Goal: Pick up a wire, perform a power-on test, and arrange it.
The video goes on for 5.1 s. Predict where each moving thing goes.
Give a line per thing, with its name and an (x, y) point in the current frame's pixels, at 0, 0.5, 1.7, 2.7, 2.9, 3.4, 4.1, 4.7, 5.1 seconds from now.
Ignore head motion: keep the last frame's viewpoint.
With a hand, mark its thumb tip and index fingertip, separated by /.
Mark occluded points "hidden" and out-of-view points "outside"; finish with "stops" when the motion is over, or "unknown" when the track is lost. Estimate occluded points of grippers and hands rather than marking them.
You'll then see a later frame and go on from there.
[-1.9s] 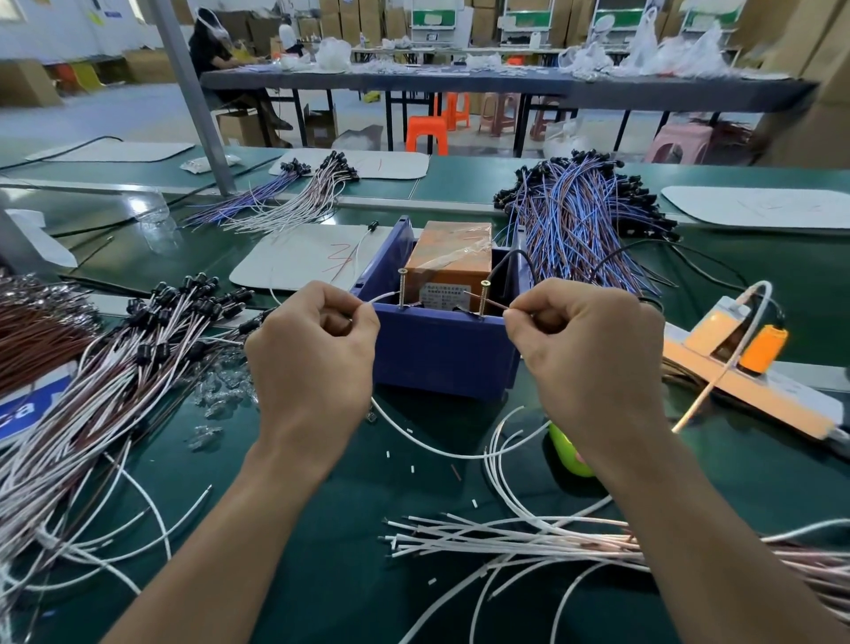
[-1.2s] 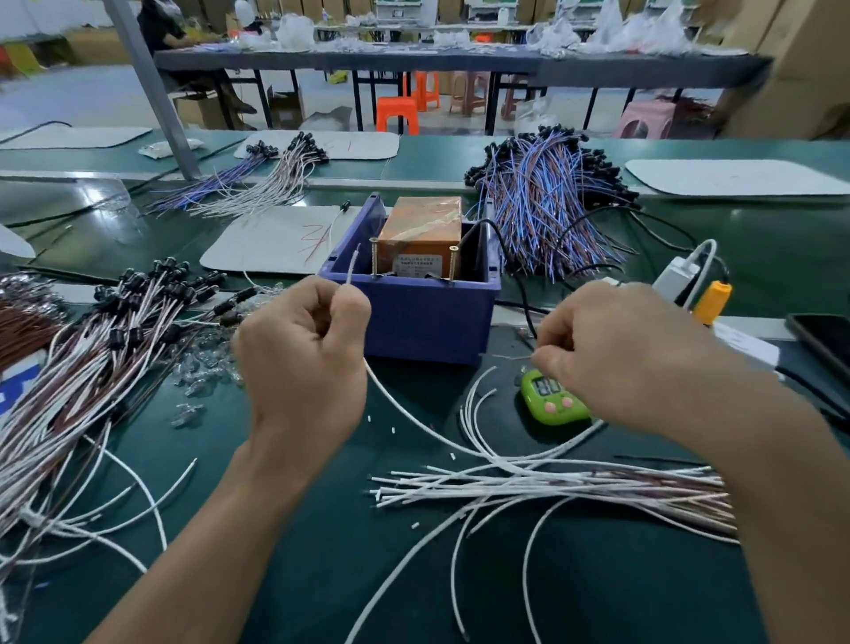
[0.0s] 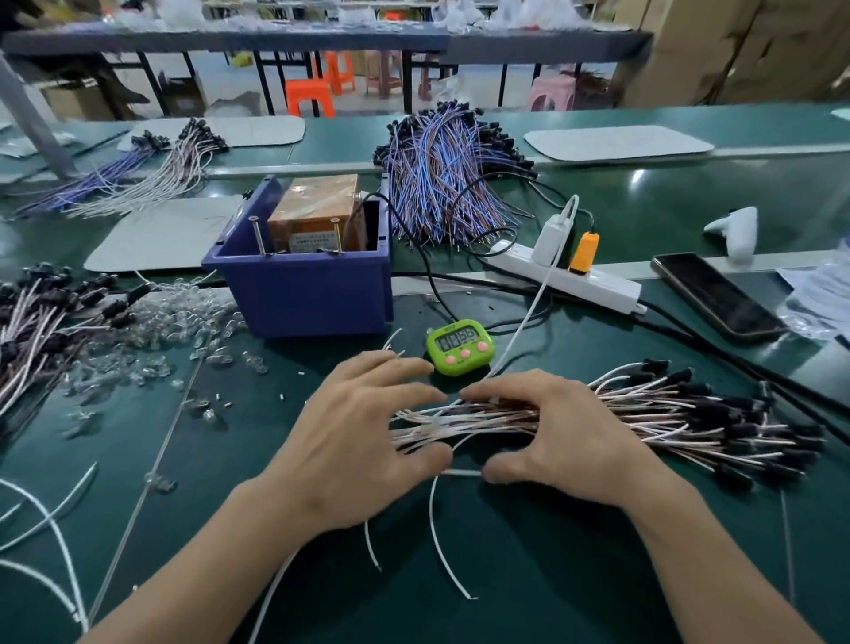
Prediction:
white and brown wire with black bulb socket: hidden hidden hidden hidden outside outside (299, 341) (334, 403) (330, 404)
left hand: (452, 447)/(450, 396) (438, 418)/(428, 423) outside outside outside (58, 366)/(40, 411) (147, 321)/(157, 324) (92, 351)/(113, 345) (139, 342)/(180, 352)
right hand: (484, 482)/(458, 394) (481, 415)/(463, 402) outside outside outside (60, 281)/(69, 325) (445, 379)/(443, 398) (459, 399)/(437, 402) (378, 374)/(342, 369)

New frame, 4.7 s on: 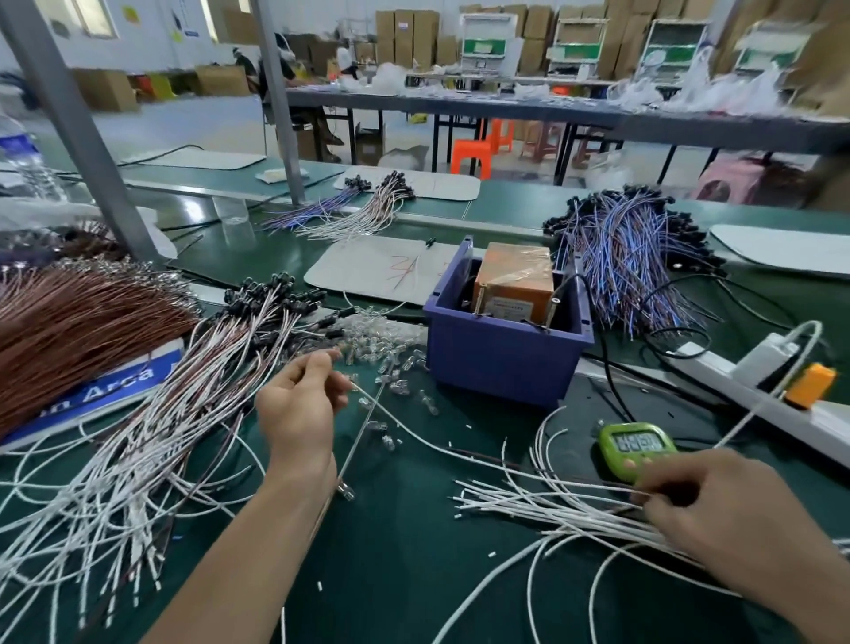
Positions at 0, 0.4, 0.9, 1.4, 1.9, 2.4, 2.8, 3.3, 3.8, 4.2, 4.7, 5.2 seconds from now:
white and brown wire with black bulb socket: (511, 471) (507, 471) (501, 469) (544, 443) (549, 452) (532, 476) (506, 461) (527, 432) (534, 447) (514, 557) (537, 623) (507, 587)
left hand: (321, 357)/(339, 357) (364, 363)/(393, 381) (384, 413)/(400, 404) (452, 413)/(452, 406) (405, 386)/(414, 389) (350, 363)/(366, 365) (353, 357)/(366, 362) (354, 361)/(365, 364) (358, 363)/(363, 364) (437, 401)/(445, 386) (470, 435)/(485, 432) (465, 431)/(470, 411)
right hand: (644, 515)/(628, 512) (565, 459)/(534, 444) (404, 399)/(398, 409) (477, 402)/(471, 414) (567, 454)/(561, 456) (586, 505)/(582, 483) (523, 474)/(510, 479) (553, 460)/(552, 468) (612, 410)/(610, 427) (570, 436)/(577, 454) (543, 444)/(528, 457) (522, 464)/(526, 472)

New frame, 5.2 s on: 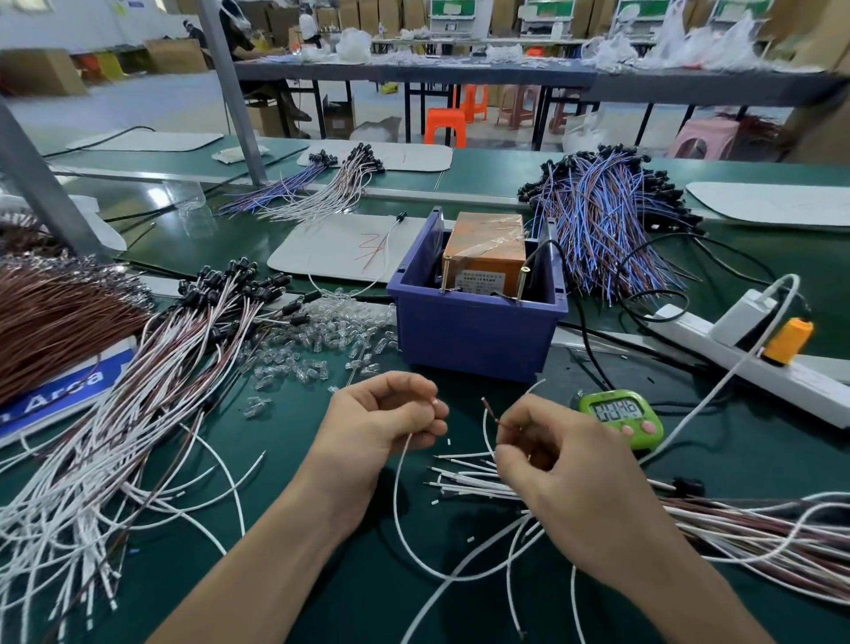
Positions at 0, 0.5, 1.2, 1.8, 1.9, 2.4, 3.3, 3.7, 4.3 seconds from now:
white and brown wire with black bulb socket: (485, 574) (495, 579) (492, 509) (485, 503) (486, 505) (524, 418) (514, 368) (517, 363) (523, 378)
left hand: (437, 415)/(439, 394) (475, 443)/(484, 413) (433, 390)/(450, 392) (458, 411)/(457, 412) (452, 406)/(452, 405) (398, 322)/(405, 305) (406, 295)/(405, 299) stops
right hand: (497, 445)/(500, 454) (480, 432)/(479, 438) (504, 411)/(491, 434) (497, 421)/(496, 437) (497, 419)/(498, 438) (546, 336)/(545, 348) (549, 313)/(551, 328) stops

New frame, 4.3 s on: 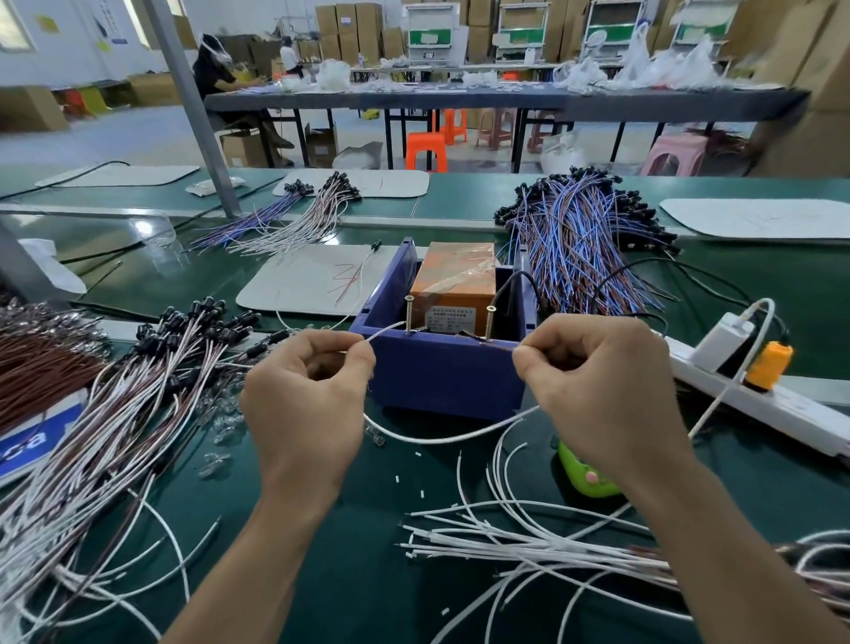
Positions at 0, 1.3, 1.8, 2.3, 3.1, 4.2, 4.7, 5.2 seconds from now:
left hand: (364, 339)/(363, 341) (600, 574)/(617, 549) (585, 554)/(592, 540) (609, 584)/(595, 483) (588, 578)/(589, 524) (158, 454)/(121, 410) (138, 446)/(133, 431) (128, 450)/(139, 449)
right hand: (517, 349)/(522, 370) (663, 580)/(649, 540) (735, 580)/(673, 528) (651, 585)/(638, 496) (636, 577)/(620, 532) (176, 432)/(156, 435) (185, 402)/(150, 419) (242, 343)/(207, 346)

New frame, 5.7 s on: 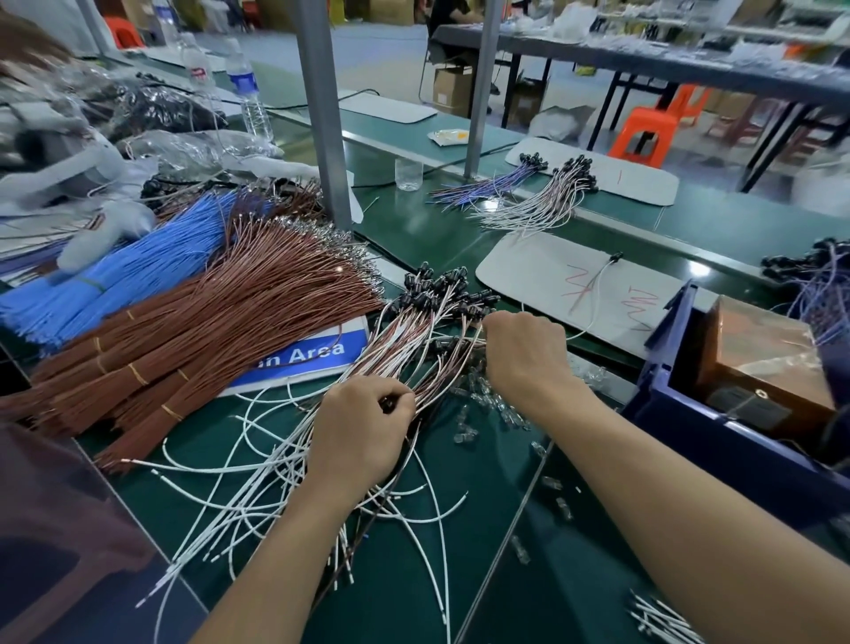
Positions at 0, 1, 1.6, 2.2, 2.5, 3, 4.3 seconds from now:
white and brown wire with black bulb socket: (465, 348) (495, 312) (618, 263) (741, 582) (778, 628) (765, 609) (781, 607)
left hand: (407, 391)/(413, 398) (486, 362)/(472, 298) (455, 362)/(466, 358) (552, 399)/(562, 398) (753, 620)/(782, 558) (741, 595)/(737, 591) (742, 584)/(753, 586)
right hand: (525, 350)/(497, 350) (513, 274)/(485, 282) (731, 193)/(721, 172) outside outside outside (815, 637)/outside

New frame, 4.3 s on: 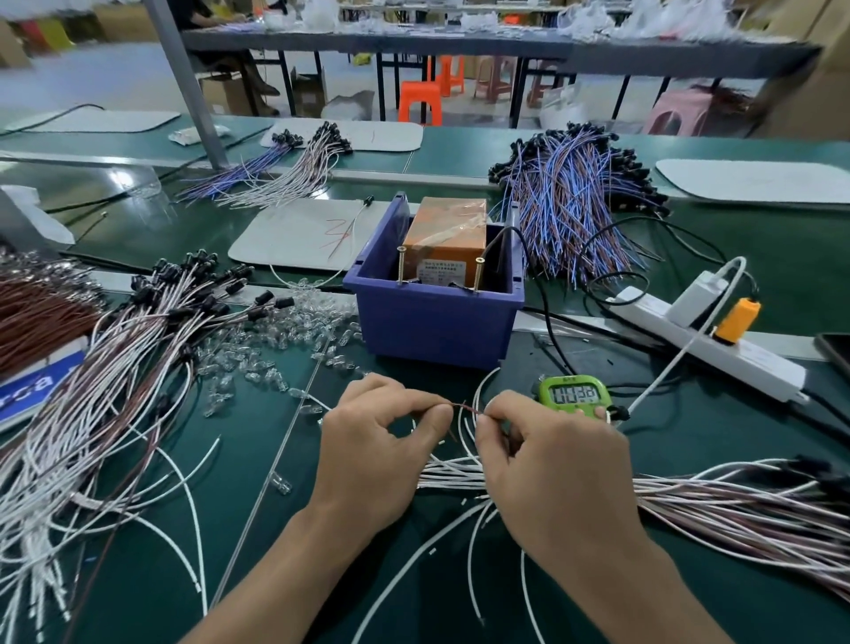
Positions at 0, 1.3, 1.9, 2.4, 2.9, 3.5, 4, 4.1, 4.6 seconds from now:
white and brown wire with black bulb socket: (465, 409) (543, 419) (544, 397) (511, 420) (485, 518) (486, 523) (478, 516) stops
left hand: (444, 408)/(451, 405) (462, 429)/(464, 391) (443, 410)/(441, 407) (456, 420)/(457, 416) (452, 408)/(452, 387) (430, 399)/(434, 389) (427, 388)/(418, 404) (425, 387)/(416, 406) (439, 385)/(438, 385)
right hand: (481, 417)/(491, 437) (592, 356)/(588, 377) (622, 352)/(616, 370) (525, 406)/(528, 418) (494, 405)/(484, 433) (466, 418)/(458, 419) (453, 428)/(443, 429) stops

